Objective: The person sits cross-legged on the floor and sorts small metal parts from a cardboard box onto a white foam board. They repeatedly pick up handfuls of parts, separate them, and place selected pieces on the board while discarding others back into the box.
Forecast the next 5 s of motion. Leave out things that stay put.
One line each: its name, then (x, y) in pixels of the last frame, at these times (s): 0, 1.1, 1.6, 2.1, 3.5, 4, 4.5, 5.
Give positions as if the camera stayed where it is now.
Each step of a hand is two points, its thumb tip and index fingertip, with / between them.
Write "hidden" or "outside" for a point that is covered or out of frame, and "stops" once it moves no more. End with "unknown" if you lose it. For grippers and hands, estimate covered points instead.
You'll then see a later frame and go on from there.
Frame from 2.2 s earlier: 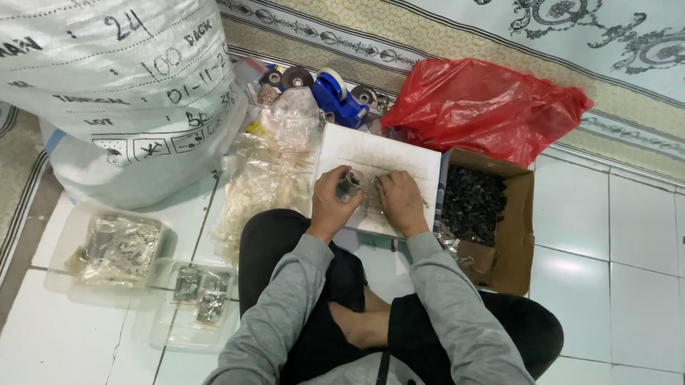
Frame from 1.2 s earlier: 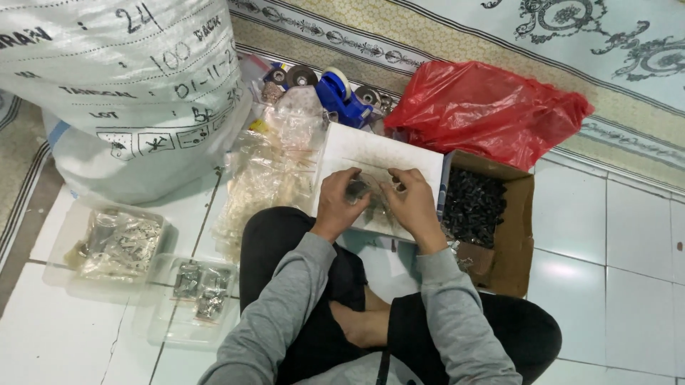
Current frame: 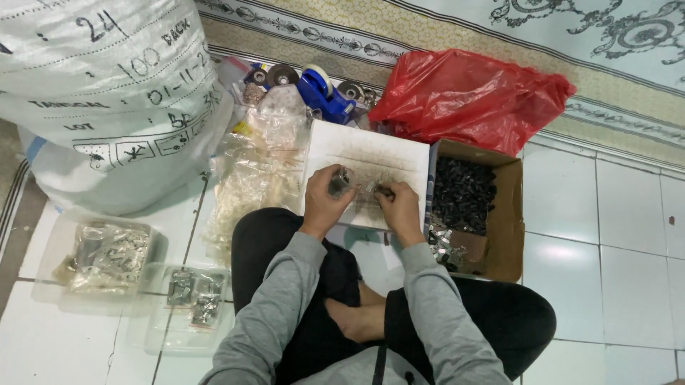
small clear bag of metal parts: (339, 184) (343, 185) (342, 183) (343, 185) (344, 185) (344, 186) (345, 185) (355, 192)
left hand: (355, 189)/(342, 169) (358, 191)/(347, 168) (356, 191)/(345, 168) (356, 193)/(346, 169) (359, 191)/(346, 168) (359, 193)/(347, 170) (358, 191)/(346, 168) (357, 190)/(359, 174)
right hand: (376, 195)/(381, 187) (395, 196)/(396, 189) (379, 193)/(381, 188) (386, 177)/(382, 182) (373, 188)/(379, 181) (380, 184)/(382, 183) (360, 174)/(358, 171) (372, 188)/(369, 183)

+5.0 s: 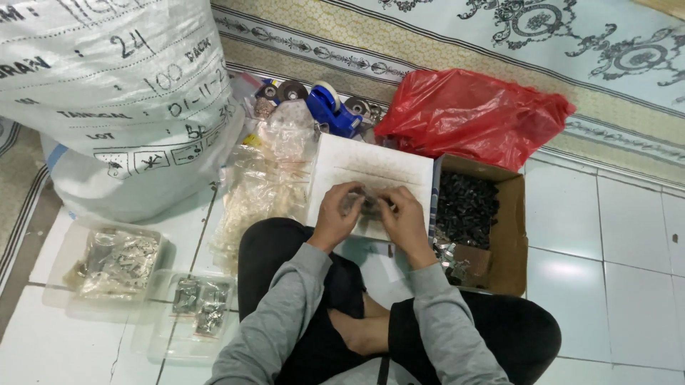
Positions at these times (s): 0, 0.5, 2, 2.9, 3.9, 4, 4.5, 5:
small clear bag of metal parts: (360, 202) (379, 217) (376, 215) (381, 209) (217, 289) (198, 303) (207, 292) (189, 301)
left hand: (361, 200)/(363, 184) (385, 217)/(387, 212) (379, 241)/(385, 208) (379, 226)/(381, 209) (204, 319)/(186, 304) (183, 335)/(154, 322) (233, 297)/(212, 292) (403, 279)/(404, 263)
right hand: (377, 198)/(374, 193) (398, 218)/(398, 216) (388, 235)/(392, 201) (383, 215)/(392, 204) (217, 292)/(217, 276) (228, 284)/(226, 265) (269, 304)/(259, 273) (451, 249)/(451, 234)

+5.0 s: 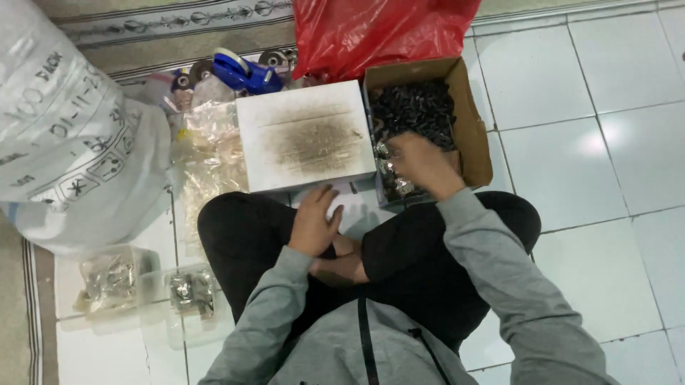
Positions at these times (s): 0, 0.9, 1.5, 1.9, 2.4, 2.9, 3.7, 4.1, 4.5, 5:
left hand: (341, 207)/(339, 192) (203, 183)/(181, 188) (214, 163)/(212, 152) (216, 151)/(216, 143) (225, 144)/(226, 146) (228, 141)/(219, 137) (366, 185)/(372, 180) (365, 183)/(369, 180) (393, 161)/(387, 149) (399, 159)/(395, 158)
right hand: (392, 163)/(390, 149) (369, 162)/(379, 157) (364, 167)/(378, 157) (367, 168)/(380, 157) (369, 160)/(381, 150) (426, 143)/(434, 135) (386, 176)/(379, 163) (392, 180)/(391, 174) (402, 165)/(402, 165) (403, 160)/(403, 153)

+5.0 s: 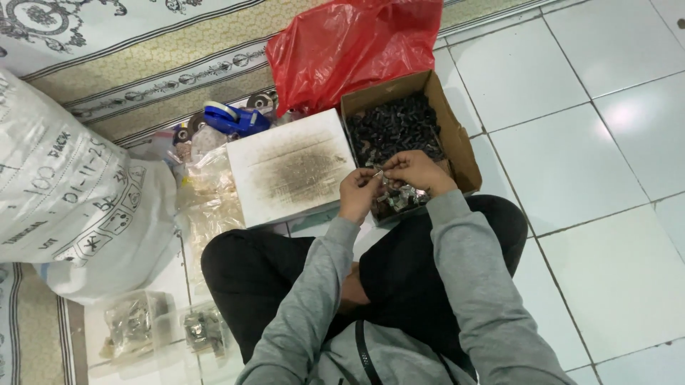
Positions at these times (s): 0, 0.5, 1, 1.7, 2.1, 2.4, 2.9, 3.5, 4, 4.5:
bunch of small silver metal parts: (380, 174) (305, 166) (296, 170) stops
left hand: (382, 175)/(379, 174) (304, 169)/(299, 162) (289, 184)/(286, 172) (351, 219)/(355, 215) (348, 218)/(352, 213) (349, 219)/(353, 214) (348, 221)/(352, 216) (371, 193)/(371, 183) (387, 187)/(385, 186) (391, 179)/(390, 177)
right hand: (385, 175)/(385, 168) (313, 164)/(311, 156) (357, 147)/(349, 140) (383, 170)/(378, 162) (400, 180)/(406, 180) (391, 200)/(399, 196) (391, 205)/(392, 198) (388, 185)/(392, 181) (399, 193)/(401, 184) (392, 179)/(393, 172)

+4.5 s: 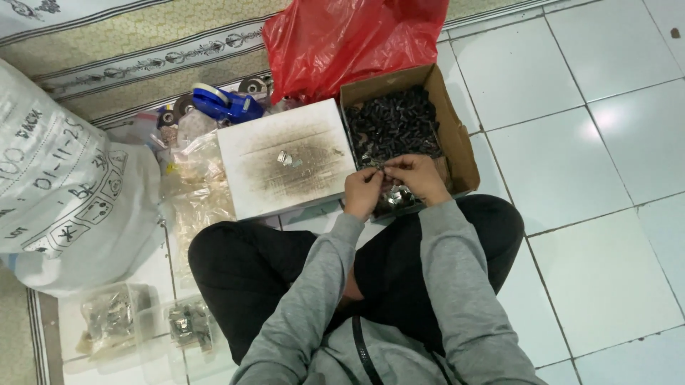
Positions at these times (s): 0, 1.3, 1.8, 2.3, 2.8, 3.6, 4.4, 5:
bunch of small silver metal parts: (381, 169) (305, 169) (299, 165) (299, 165) (299, 165) (299, 165) (299, 165) hidden
bunch of small silver metal parts: hidden hidden hidden hidden (394, 180) (395, 178) (366, 172) (299, 155)
left hand: (385, 171)/(383, 169) (308, 166)/(310, 160) (393, 174)/(395, 180) (384, 158)/(387, 150) (378, 165)/(380, 158) (396, 182)/(400, 166) (366, 174)/(364, 164) (287, 157)/(287, 147)
right hand: (386, 171)/(387, 163) (400, 146)/(402, 138) (402, 189)/(404, 191) (384, 201)/(388, 203) (394, 194)/(397, 192) (401, 178)/(401, 173) (368, 170)/(368, 163) (304, 156)/(301, 147)

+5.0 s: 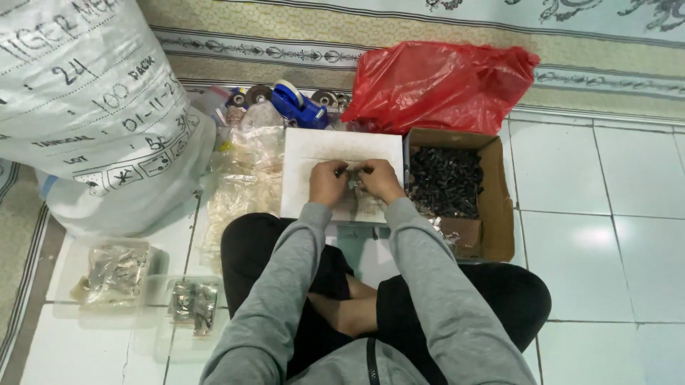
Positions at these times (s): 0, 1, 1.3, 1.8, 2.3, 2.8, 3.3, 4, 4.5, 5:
bunch of small silver metal parts: hidden hidden hidden hidden hidden (431, 222) (422, 209) (356, 176) (355, 176) (363, 175)
left hand: (345, 174)/(347, 166) (346, 187)/(342, 166) (337, 189)/(336, 176) (413, 234)/(417, 221) (408, 235)/(417, 219) (419, 228)/(421, 218) (414, 212)/(412, 205) (350, 182)/(346, 166) (349, 189)/(344, 174) (404, 211)/(407, 201)
right hand: (357, 178)/(355, 169) (361, 170)/(355, 160) (370, 168)/(364, 160) (439, 234)/(440, 228) (414, 237)/(411, 229) (430, 234)/(430, 230) (415, 217)/(416, 210) (364, 182)/(361, 169) (362, 183)/(363, 171) (456, 210)/(457, 200)

